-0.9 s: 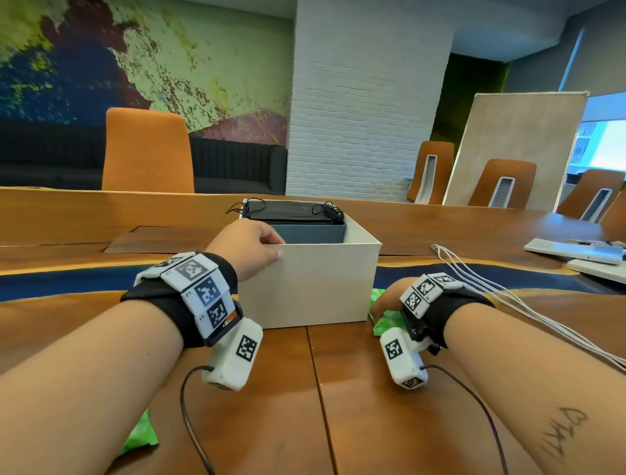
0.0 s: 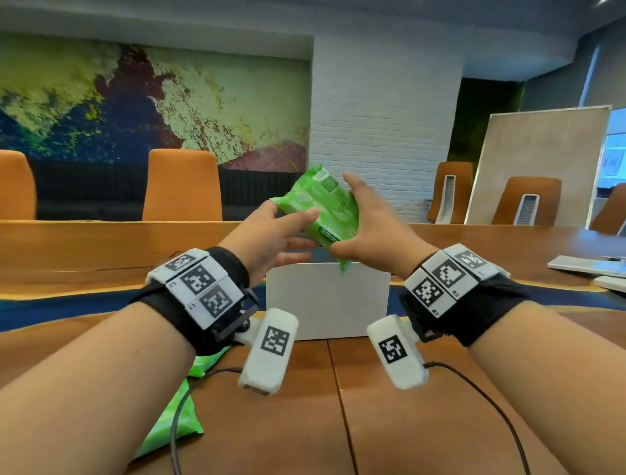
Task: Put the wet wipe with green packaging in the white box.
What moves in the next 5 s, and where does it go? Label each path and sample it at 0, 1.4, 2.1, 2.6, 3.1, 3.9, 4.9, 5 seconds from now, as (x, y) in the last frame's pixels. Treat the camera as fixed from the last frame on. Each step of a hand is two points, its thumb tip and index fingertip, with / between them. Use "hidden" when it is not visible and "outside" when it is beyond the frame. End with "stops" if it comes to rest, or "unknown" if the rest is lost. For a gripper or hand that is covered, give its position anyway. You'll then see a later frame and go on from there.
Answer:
green wet wipe pack: (322, 209) (299, 265) hidden hidden hidden hidden hidden hidden
green wet wipe pack: (205, 361) (205, 361) (205, 361) (205, 361) (171, 347) (267, 225) hidden hidden
left hand: (317, 209)/(308, 205) (271, 264)/(275, 260) (243, 251)/(249, 253) (148, 316)/(137, 322) (161, 324)/(150, 341) (231, 215)/(251, 232) (271, 268)/(272, 265) (271, 269)/(273, 264)
right hand: (328, 249)/(343, 174) (311, 270)/(302, 271) (286, 234)/(282, 237) (202, 343)/(215, 317) (190, 366)/(221, 350) (292, 221)/(300, 207) (326, 260)/(329, 269) (323, 256)/(333, 267)

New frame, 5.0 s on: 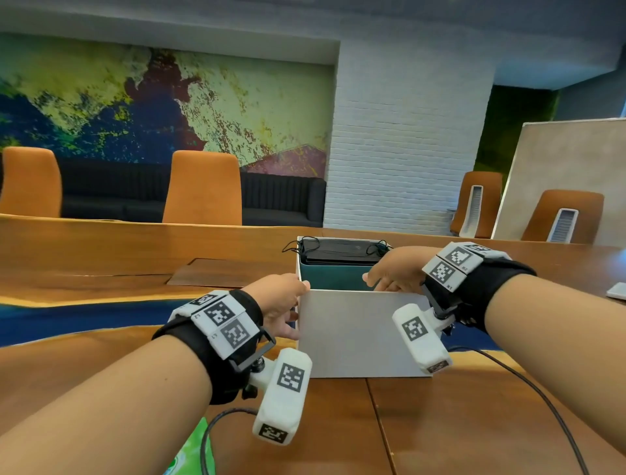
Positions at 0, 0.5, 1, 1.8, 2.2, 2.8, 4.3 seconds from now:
green wet wipe pack: (192, 456) (192, 456) (192, 456) (176, 421) (291, 285) (371, 253) hidden
left hand: (308, 293)/(308, 286) (249, 273)/(251, 288) (102, 399)/(87, 423) (157, 390)/(152, 399) (259, 261)/(272, 272) (302, 285)/(294, 285) (309, 290)/(308, 284)
right hand: (367, 280)/(375, 292) (338, 252)/(334, 256) (211, 420)/(232, 414) (204, 420)/(208, 423) (319, 281)/(310, 281) (391, 245)/(386, 240) (354, 274)/(359, 285)

